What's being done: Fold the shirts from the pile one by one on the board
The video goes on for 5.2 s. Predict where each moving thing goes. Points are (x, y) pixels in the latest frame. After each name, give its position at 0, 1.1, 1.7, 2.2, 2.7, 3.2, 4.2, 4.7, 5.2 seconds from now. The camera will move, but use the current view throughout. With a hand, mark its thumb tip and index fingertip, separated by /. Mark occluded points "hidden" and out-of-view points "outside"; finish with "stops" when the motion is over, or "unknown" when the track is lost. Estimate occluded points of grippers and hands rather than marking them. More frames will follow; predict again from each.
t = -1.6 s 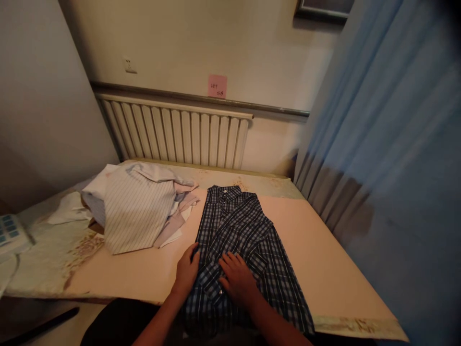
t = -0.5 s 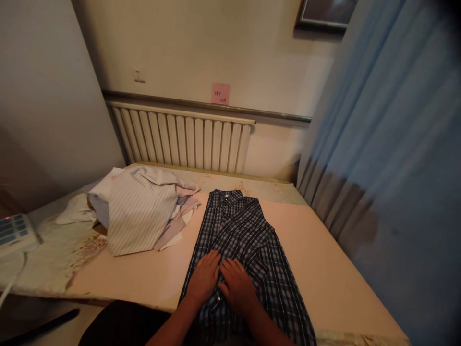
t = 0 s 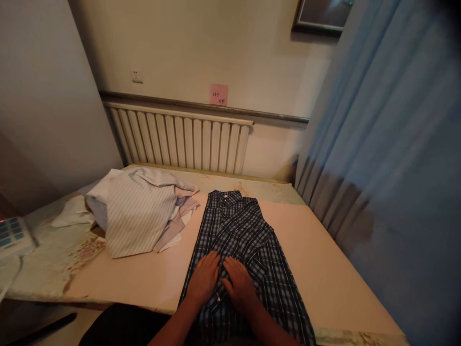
dark blue plaid shirt: (242, 266) (238, 261) (238, 261) (235, 261) (222, 255) stops
right hand: (224, 279)/(221, 263) (301, 297)/(302, 306) (298, 304)/(292, 298) (286, 285)/(276, 269) (216, 299)/(213, 275) (223, 331)/(214, 306) outside/(256, 329) outside outside

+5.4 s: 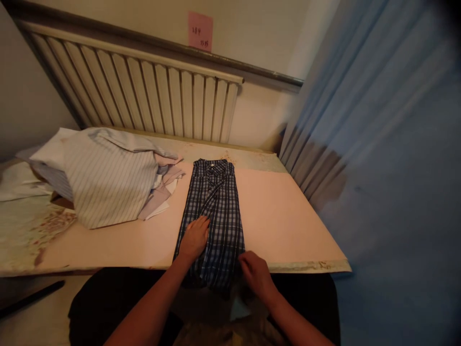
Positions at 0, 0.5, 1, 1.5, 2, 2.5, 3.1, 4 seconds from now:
left hand: (207, 228)/(212, 221) (206, 229)/(210, 221) (204, 225)/(208, 219) (210, 229)/(209, 219) (203, 235)/(202, 222) (216, 235)/(222, 223) (212, 240)/(220, 227) (211, 243)/(219, 230)
right hand: (244, 261)/(238, 262) (220, 240)/(219, 223) (217, 242)/(218, 224) (222, 237)/(221, 223) stops

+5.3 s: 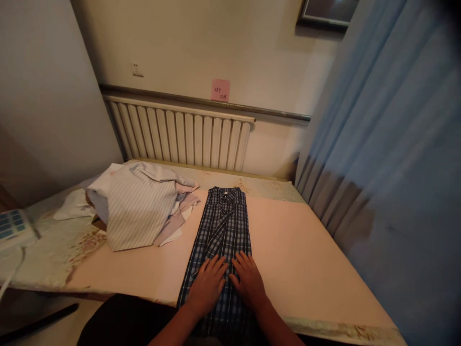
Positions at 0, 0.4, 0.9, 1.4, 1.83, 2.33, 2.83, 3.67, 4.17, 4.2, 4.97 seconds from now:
left hand: (220, 278)/(229, 264) (220, 279)/(229, 265) (221, 281)/(229, 266) (208, 267)/(217, 253) (191, 261)/(194, 253) (175, 299)/(177, 304) (193, 341)/(197, 333) outside unknown
right hand: (233, 274)/(231, 260) (233, 274)/(231, 260) (239, 266)/(235, 255) (236, 278)/(229, 265) (267, 282)/(260, 270) (259, 286)/(258, 286) (245, 339)/(244, 339) outside outside outside (256, 341)/(253, 336)

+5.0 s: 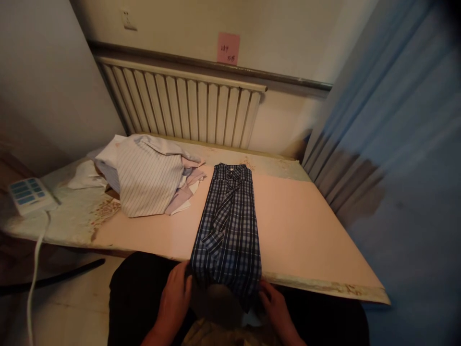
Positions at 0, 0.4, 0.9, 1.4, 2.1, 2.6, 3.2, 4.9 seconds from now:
dark blue plaid shirt: (229, 228) (228, 227) (228, 228) (229, 228) (228, 227) (228, 227) (228, 227) (229, 207)
left hand: (188, 274)/(189, 260) (179, 263)/(194, 244) (186, 262)/(202, 242) (187, 258)/(206, 249) (186, 262)/(206, 242) (185, 264)/(205, 243) (190, 253)/(206, 243) (211, 212)/(211, 219)
right hand: (258, 289)/(255, 286) (259, 286)/(257, 279) (255, 288)/(250, 279) (255, 283)/(252, 276) (268, 275)/(259, 259) (265, 277)/(253, 254) (260, 264)/(250, 254) (250, 211)/(254, 220)

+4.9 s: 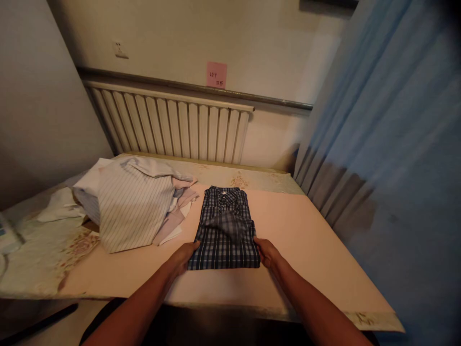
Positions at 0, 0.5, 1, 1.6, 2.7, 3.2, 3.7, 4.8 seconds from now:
dark blue plaid shirt: (225, 232) (225, 240) (226, 248) stops
left hand: (205, 240)/(205, 248) (204, 266)/(204, 265) (202, 280)/(201, 279) (204, 240)/(201, 240) (201, 225)/(201, 223) (204, 219)/(204, 220) (204, 218)/(202, 221) (206, 215)/(203, 216)
right hand: (248, 235)/(252, 245) (256, 258)/(258, 261) (258, 276)/(257, 275) (255, 237)/(259, 242) (262, 236)/(261, 240) stops

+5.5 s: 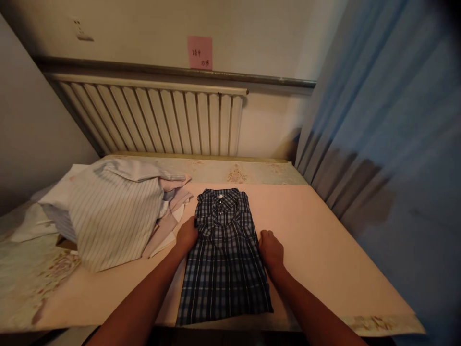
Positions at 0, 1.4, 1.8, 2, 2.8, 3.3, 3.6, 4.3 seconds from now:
left hand: (196, 227)/(197, 219) (203, 245)/(204, 230) (202, 246)/(203, 230) (202, 245)/(204, 230) (202, 245)/(204, 231) (202, 246)/(204, 232) (202, 245)/(203, 232) (224, 272)/(225, 255)
right hand: (264, 237)/(263, 239) (244, 226)/(240, 224) (245, 227)/(244, 225) (243, 220)/(245, 220) (251, 222)/(245, 219) (235, 244)/(234, 230) (235, 262)/(235, 242) (233, 275)/(231, 254)

